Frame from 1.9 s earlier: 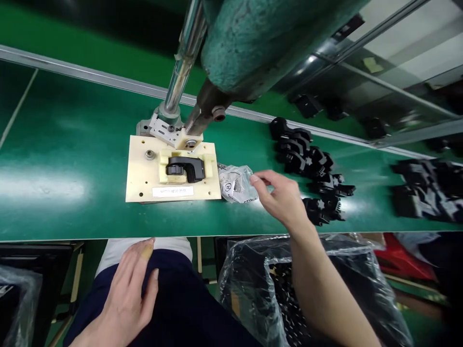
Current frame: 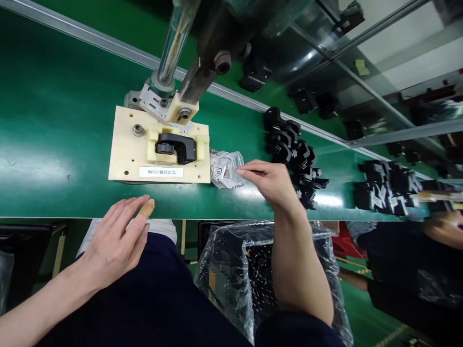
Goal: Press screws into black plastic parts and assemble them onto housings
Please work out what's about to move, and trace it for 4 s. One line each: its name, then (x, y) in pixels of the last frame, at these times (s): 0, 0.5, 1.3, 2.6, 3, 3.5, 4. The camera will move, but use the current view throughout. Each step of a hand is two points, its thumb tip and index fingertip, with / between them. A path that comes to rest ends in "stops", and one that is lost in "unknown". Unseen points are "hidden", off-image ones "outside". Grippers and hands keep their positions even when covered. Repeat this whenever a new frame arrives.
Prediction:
small metal screw: (237, 171) (197, 203) (170, 229) (168, 214) (182, 137) (177, 118) hidden
left hand: (144, 219)/(156, 198) (180, 215)/(179, 208) (181, 219)/(172, 204) (164, 212)/(166, 194) (162, 130)/(157, 104) (183, 119)/(173, 75) (186, 115)/(170, 49)
right hand: (238, 169)/(236, 171) (203, 206)/(192, 203) (173, 223)/(171, 227) (167, 213)/(168, 220) (184, 139)/(179, 147) (175, 116)/(171, 122) (181, 114)/(172, 122)

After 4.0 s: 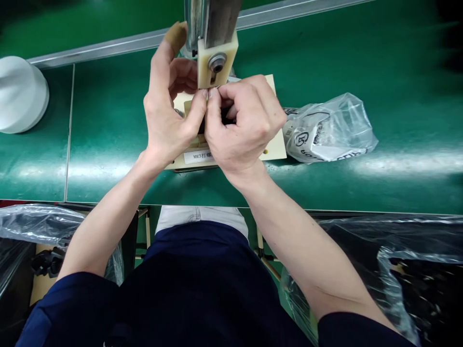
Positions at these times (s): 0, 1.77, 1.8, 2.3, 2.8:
left hand: (220, 83)/(180, 14) (198, 93)/(190, 32) (197, 95)/(189, 37) (159, 129)/(131, 75) (137, 176)/(136, 164)

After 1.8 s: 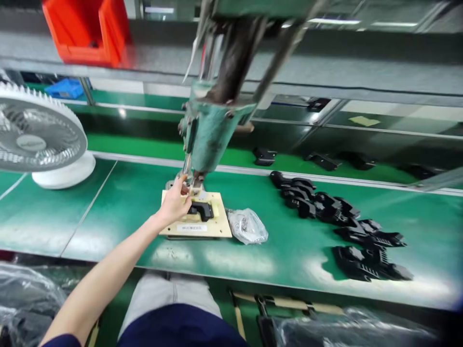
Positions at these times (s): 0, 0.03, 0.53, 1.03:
left hand: (186, 198)/(186, 178) (185, 198)/(185, 179) (167, 209)/(163, 186) (132, 239)/(132, 229)

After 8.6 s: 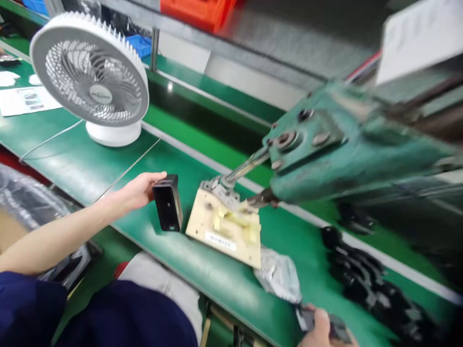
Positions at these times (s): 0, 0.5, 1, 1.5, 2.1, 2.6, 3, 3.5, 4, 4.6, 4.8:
black curved plastic clamp part: (324, 324) outside outside (188, 335) (178, 339) (135, 311) (127, 315) (124, 305) (120, 320) (140, 279) (148, 283)
black rectangular housing: (168, 203) outside outside (128, 315) (121, 297) (113, 315) (114, 319) (107, 321) (120, 296) (115, 294) (125, 289)
left hand: (167, 174)/(165, 180) (153, 332)/outside outside (117, 338)/(130, 304) (130, 281)/(126, 294) (128, 283)/(122, 307) (131, 285)/(120, 312) (125, 280)/(121, 302) (130, 273)/(112, 299) (120, 271)/(113, 289) (129, 271)/(122, 287)
right hand: (317, 295)/(333, 317) outside outside/(214, 337) (182, 337)/(185, 323) (166, 346)/(170, 333) (125, 327)/(137, 322) (133, 323)/(133, 326) (135, 313)/(131, 321) (116, 327)/(127, 327) (133, 308)/(137, 283) (119, 318)/(122, 295)

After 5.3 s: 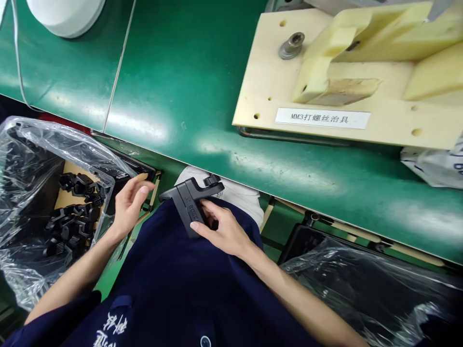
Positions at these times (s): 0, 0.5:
black curved plastic clamp part: (209, 187) (240, 185)
black rectangular housing: (189, 206) (231, 223)
left hand: (150, 187)/(150, 179) (208, 189)/(205, 169)
right hand: (192, 221)/(189, 203) (250, 256)/(241, 209)

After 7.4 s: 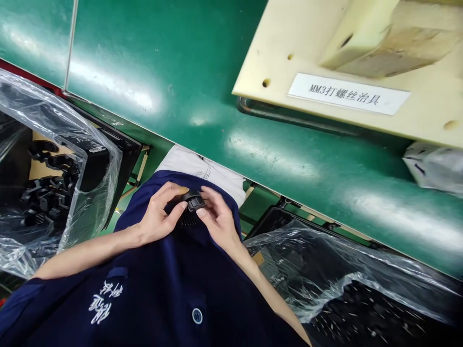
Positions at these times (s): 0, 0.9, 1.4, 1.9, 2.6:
black curved plastic clamp part: (188, 207) hidden outside stops
black knob with threaded bolt: (196, 203) outside outside stops
left hand: (186, 202)/(192, 194) (255, 211)/(302, 202) (235, 212)/(261, 200) (240, 228)/(267, 221) (296, 231)/(341, 231)

